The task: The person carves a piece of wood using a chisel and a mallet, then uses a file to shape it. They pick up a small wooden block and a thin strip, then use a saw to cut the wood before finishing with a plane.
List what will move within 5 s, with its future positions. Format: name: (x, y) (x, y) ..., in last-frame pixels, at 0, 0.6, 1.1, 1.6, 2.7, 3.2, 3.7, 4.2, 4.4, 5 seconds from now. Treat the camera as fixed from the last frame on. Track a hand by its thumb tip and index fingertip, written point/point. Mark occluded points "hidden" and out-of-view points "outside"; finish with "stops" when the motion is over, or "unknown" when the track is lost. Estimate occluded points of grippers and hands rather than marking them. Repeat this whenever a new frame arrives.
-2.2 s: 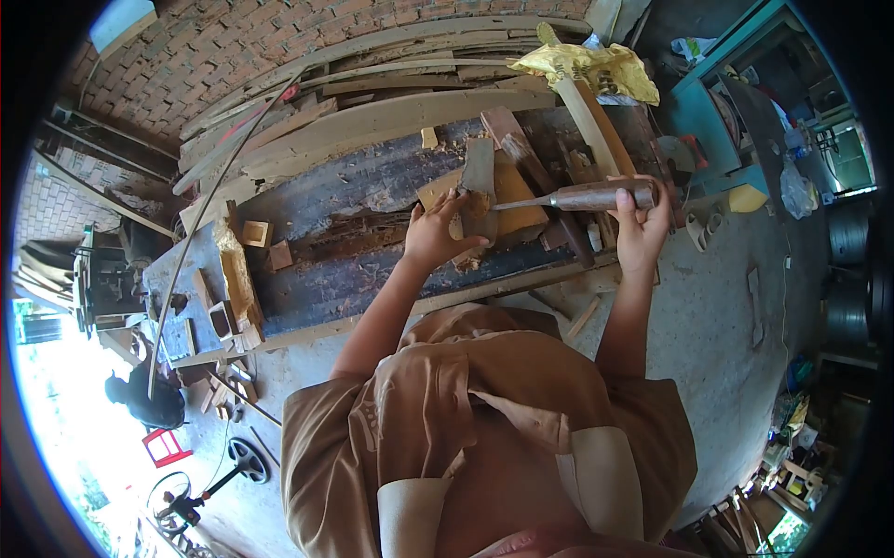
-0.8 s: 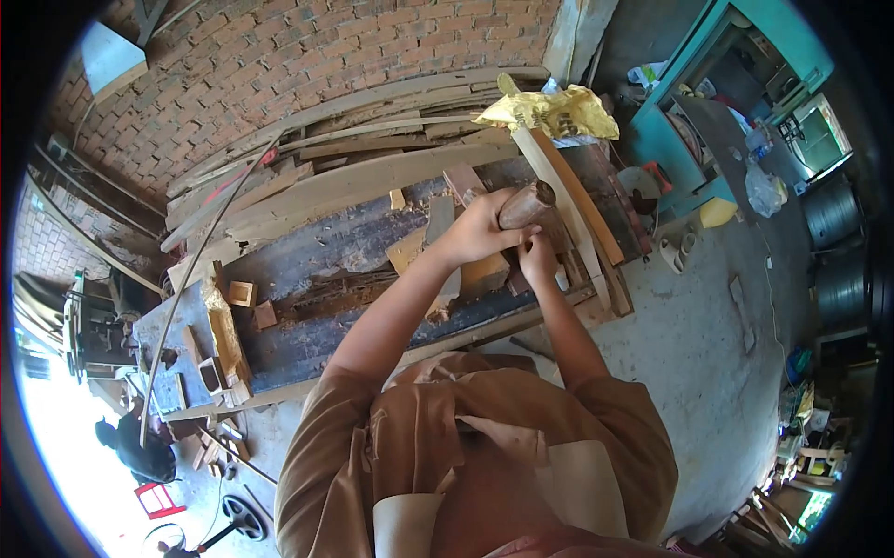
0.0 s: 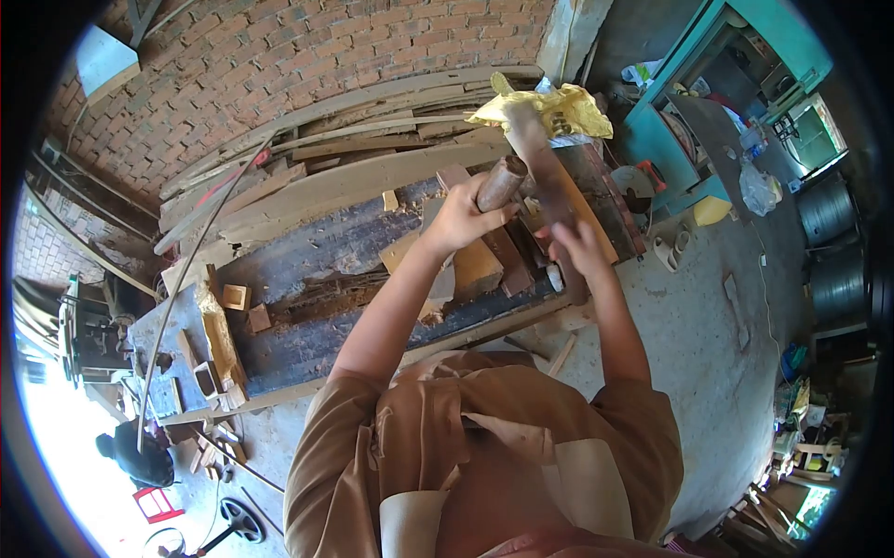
wood-handled chisel: (493, 193) (500, 193) (502, 199) (504, 208) (499, 218) (498, 215) (492, 214) (494, 214) (495, 213) (484, 225)
dark wooden club mallet: (549, 188) (683, 181) (651, 190) (569, 191) (635, 185) (591, 200) (516, 243) (508, 255) stops
grey notched wood piece: (434, 230) (434, 230) (434, 230) (434, 230) (434, 230) (434, 230) (434, 230) (434, 230) (434, 230) (416, 250)
left hand: (513, 214)/(507, 190) (515, 216)/(510, 194) (511, 221)/(508, 199) (515, 226)/(515, 200) (509, 237)/(510, 212) (511, 235)/(506, 214) (505, 236)/(502, 212) (509, 235)/(501, 214) (510, 237)/(499, 213) (448, 296)/(404, 243)
right hand: (555, 228)/(551, 222) (631, 250)/(636, 237) (614, 247)/(621, 228) (603, 256)/(610, 234) (634, 250)/(643, 233) (601, 260)/(615, 242) (513, 266)/(532, 257) (509, 222)/(513, 216) (547, 184)/(515, 158) (531, 178)/(517, 173)

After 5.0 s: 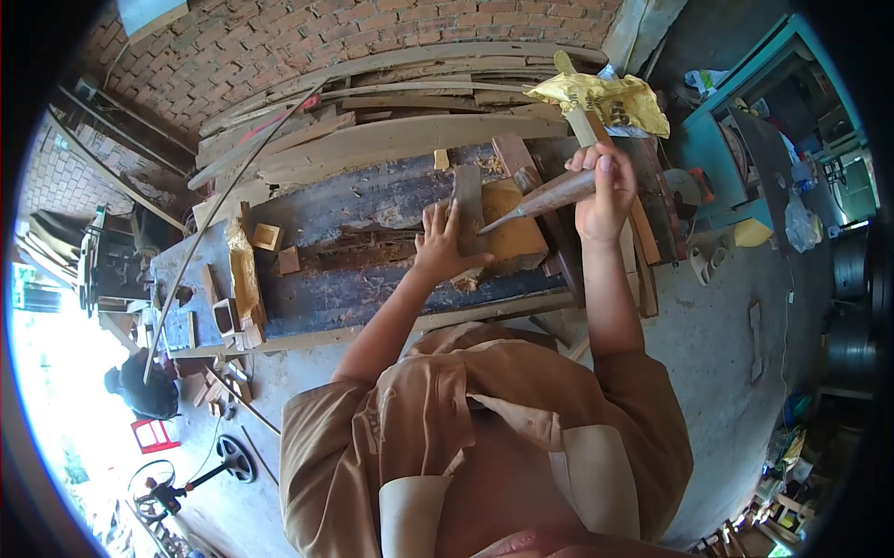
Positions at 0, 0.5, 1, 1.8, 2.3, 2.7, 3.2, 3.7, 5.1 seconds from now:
wood-handled chisel: (548, 198) (556, 204) (567, 212) (570, 221) (573, 212) (570, 211) (565, 209) (559, 202) (522, 160)
right hand: (603, 159)/(589, 151) (628, 177)/(602, 161) (642, 190)/(620, 189) (642, 203)/(621, 202) (654, 183)/(631, 184) unknown

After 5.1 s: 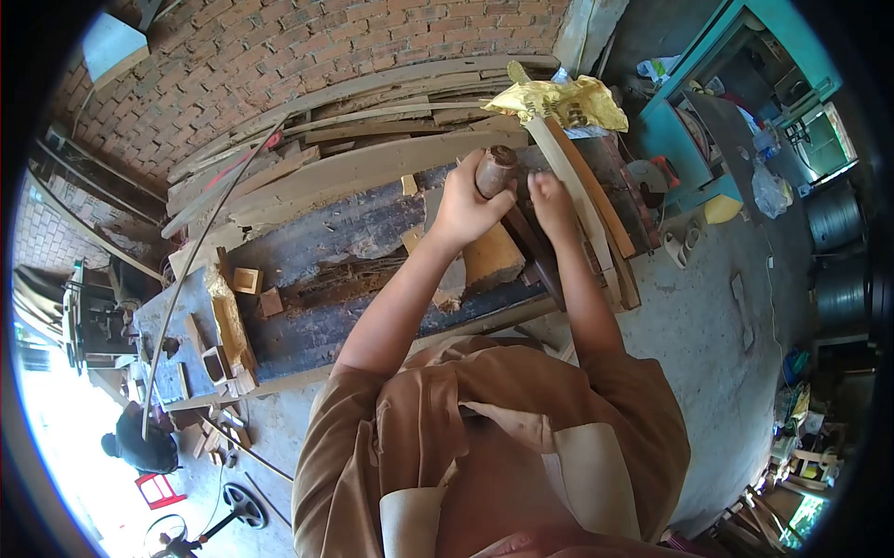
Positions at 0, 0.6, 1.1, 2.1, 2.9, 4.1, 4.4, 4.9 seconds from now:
wood-handled chisel: (490, 179) (500, 184) (504, 183) (520, 196) (507, 195) (528, 193) stops
dark wooden club mallet: (528, 237) (525, 231) (651, 166) (591, 187) (570, 196) (564, 204) (534, 230) (524, 248)
left hand: (510, 191)/(502, 165) (514, 200)/(504, 174) (521, 199)/(515, 173) (537, 213)/(527, 186) (529, 207)/(520, 184) (537, 209)/(522, 190) (538, 213)/(528, 194) (537, 217)/(525, 192)
right hand: (529, 178)/(533, 180) (525, 256)/(542, 244) (619, 201)/(618, 179) (625, 245)/(633, 224) (611, 238)/(624, 215) (567, 231)/(574, 231) (521, 242)/(542, 235) (559, 176)/(537, 170)

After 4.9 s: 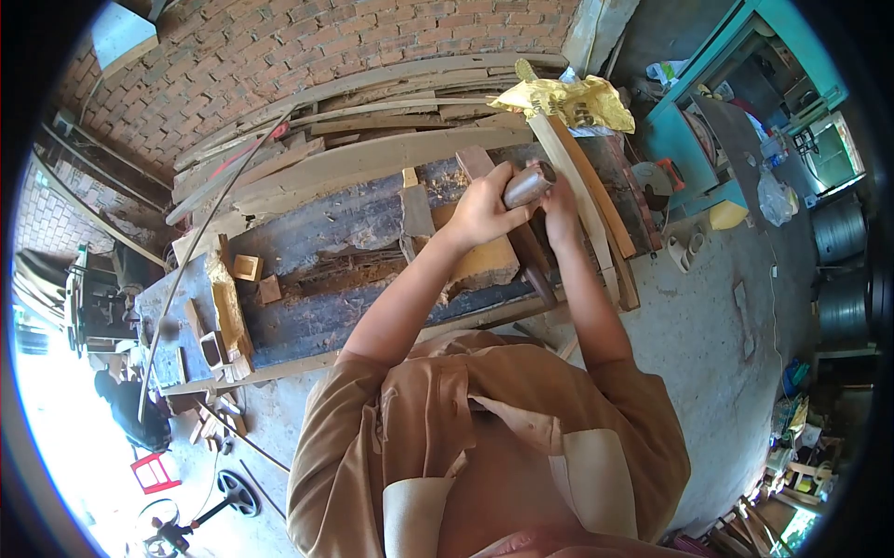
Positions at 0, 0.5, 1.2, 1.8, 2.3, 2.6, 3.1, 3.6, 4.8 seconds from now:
wood-handled chisel: (522, 190) (501, 206) (519, 214) (527, 231) (531, 224) (547, 223) (541, 231) (548, 228) (540, 219)
grey notched wood piece: (418, 226) (422, 245) (420, 239) (422, 240) (425, 242) (424, 245) (427, 249) (435, 249) (432, 244)
left hand: (530, 210)/(519, 185) (444, 198)/(424, 186) (421, 202)/(413, 185) (423, 201)/(408, 182) (408, 205)/(380, 191) (393, 212)/(367, 207) (418, 272)/(410, 214) (437, 272)/(423, 227) (441, 272)/(421, 227)
right hand: (554, 170)/(534, 165) (536, 162)/(522, 165) (574, 177)/(557, 172) (589, 198)/(573, 204) (602, 192)/(582, 204) (624, 199)/(602, 207) (616, 204)/(594, 213) (620, 199)/(603, 208) (610, 182)/(595, 191)

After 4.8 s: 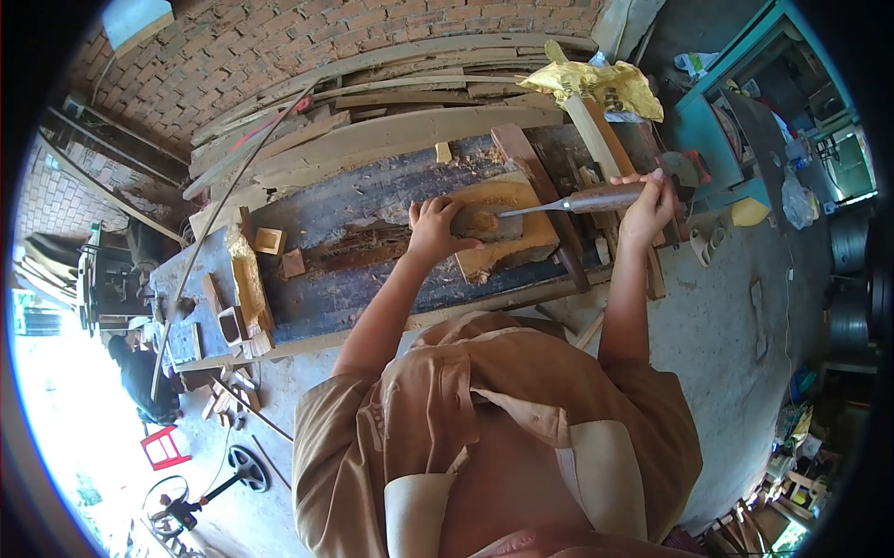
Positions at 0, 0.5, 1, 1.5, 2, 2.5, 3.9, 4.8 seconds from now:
wood-handled chisel: (587, 201) (586, 195) (587, 193) (577, 189) (563, 159) (555, 151) (572, 160) (579, 171)
dark wooden club mallet: (557, 220) (557, 220) (557, 220) (557, 220) (557, 220) (555, 211) (708, 168) (640, 182)
left hand: (479, 249)/(460, 203) (478, 249)/(461, 202) (478, 249)/(462, 202) (479, 249)/(464, 200) (584, 185)/(581, 159) (577, 169)/(568, 144) (586, 179)/(577, 164) (589, 189)/(587, 172)
right hand: (658, 170)/(641, 178) (656, 160)/(636, 169) (658, 159)/(638, 168) (639, 146)/(622, 155) (557, 142)/(576, 105) (550, 230)/(560, 230) (674, 239)/(687, 219) (665, 260)/(675, 234)

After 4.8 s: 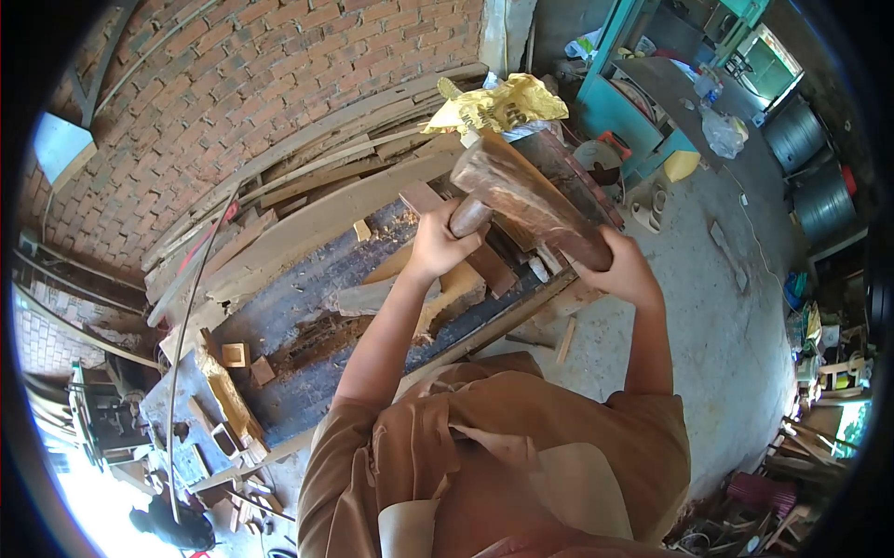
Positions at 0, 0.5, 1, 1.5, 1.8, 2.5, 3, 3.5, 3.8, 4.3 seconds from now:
wood-handled chisel: (468, 219) (460, 219) (454, 220) (445, 211) (443, 233) (487, 238) (469, 252) (471, 252) stops
dark wooden club mallet: (534, 204) (552, 193) (489, 254) (476, 264) stops
grey notched wood piece: (380, 297) (380, 297) (380, 297) (380, 297) (391, 294) (399, 293) stops
left hand: (483, 233)/(476, 217) (477, 230)/(470, 216) (474, 232)/(464, 220) (464, 229)/(456, 211) (410, 295)/(388, 252) (414, 316)/(390, 275) (414, 294)/(408, 272) (414, 287)/(412, 279) (400, 277)/(396, 272) (402, 278)/(400, 274)
right hand: (581, 269)/(584, 240) (582, 258)/(588, 232) (492, 274)/(506, 263) (468, 203)/(453, 173) (458, 198)/(457, 190) (544, 195)/(533, 204) (516, 205)/(510, 212) stops

